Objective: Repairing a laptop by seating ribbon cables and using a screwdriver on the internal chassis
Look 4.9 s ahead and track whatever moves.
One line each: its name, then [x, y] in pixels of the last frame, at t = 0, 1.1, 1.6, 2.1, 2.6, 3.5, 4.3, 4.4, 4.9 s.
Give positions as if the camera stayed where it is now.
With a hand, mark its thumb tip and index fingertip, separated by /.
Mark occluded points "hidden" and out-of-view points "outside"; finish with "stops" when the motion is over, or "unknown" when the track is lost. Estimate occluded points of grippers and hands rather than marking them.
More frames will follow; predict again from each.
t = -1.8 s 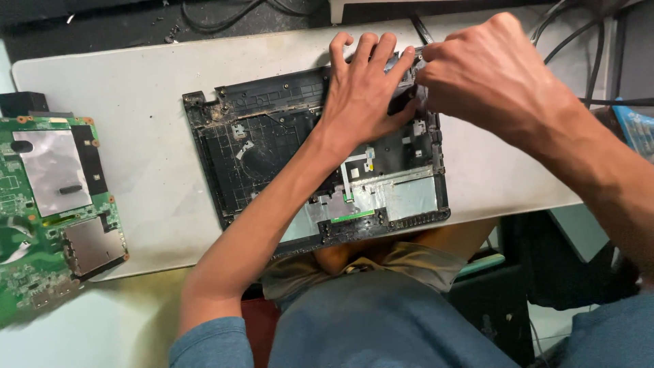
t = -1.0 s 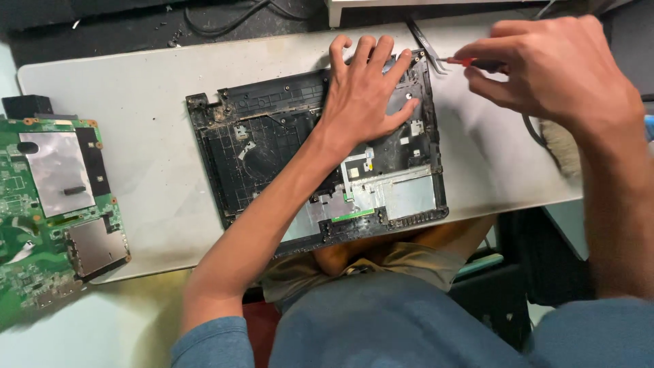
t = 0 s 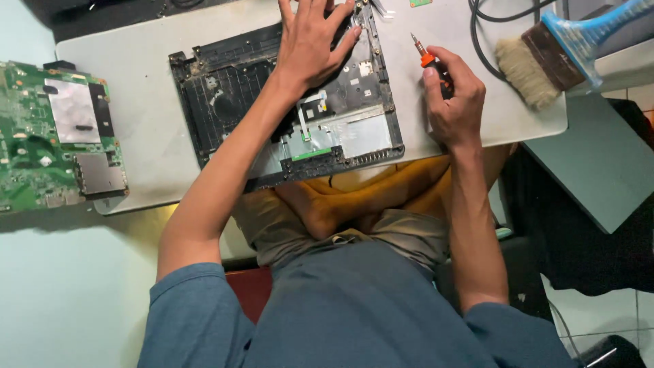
small screwdriver with orange and black handle: [431, 64] [392, 104] [393, 105] [398, 106] [393, 105] [393, 112] [402, 112] [406, 110] [408, 107]
left hand: [359, 28]/[353, 6] [378, 68]/[343, 5] stops
right hand: [430, 72]/[426, 54] [390, 111]/[386, 89] [393, 115]/[389, 90] [400, 110]/[394, 86] [392, 114]/[390, 85] [394, 122]/[390, 98] [394, 118]/[399, 107] [399, 114]/[405, 111] [395, 114]/[398, 101]

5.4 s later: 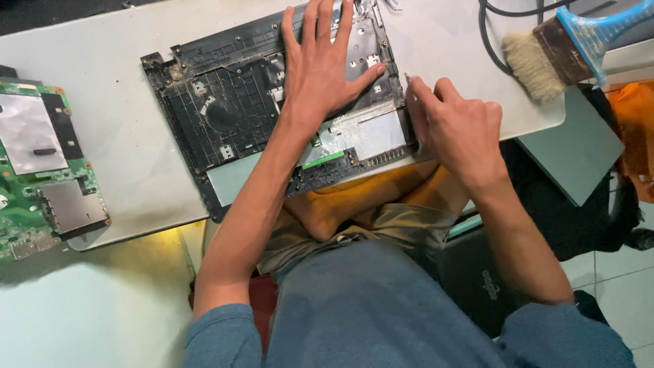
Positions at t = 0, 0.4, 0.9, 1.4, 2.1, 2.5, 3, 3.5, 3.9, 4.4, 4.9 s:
small screwdriver with orange and black handle: [415, 97] [417, 117] [405, 107] [409, 109] [410, 111] [412, 113] [411, 108] [456, 108] [470, 98] [470, 101] [430, 123]
left hand: [386, 64]/outside [387, 63]/outside [385, 63]/[348, 4] [386, 63]/[348, 2] [384, 61]/outside [383, 60]/outside [383, 61]/outside [384, 64]/[382, 24] [392, 95]/[392, 82] [290, 89]/[299, 68] [397, 141]/[384, 73]
right hand: [410, 106]/[413, 85] [418, 121]/[409, 97] [407, 115]/[402, 85] [405, 114]/[402, 87] [407, 119]/[404, 91] [409, 117]/[403, 88] [410, 110]/[402, 85] [451, 113]/[448, 84] [470, 104]/[471, 75] [470, 109]/[472, 79] [423, 126]/[418, 109]

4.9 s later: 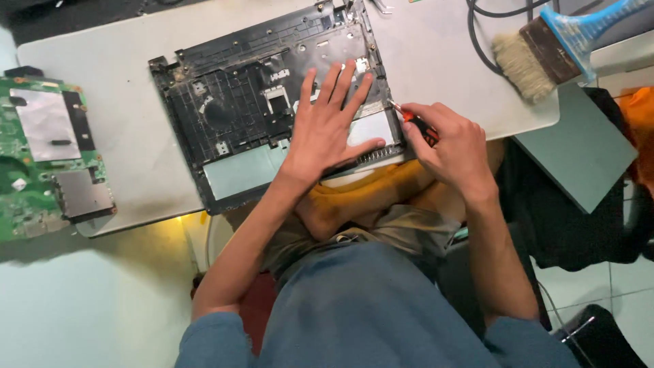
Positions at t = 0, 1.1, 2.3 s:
small screwdriver with orange and black handle: [414, 121] [393, 105] [397, 106]
right hand: [407, 124]/[403, 107] [390, 108]/[389, 89] [390, 106]/[386, 87]

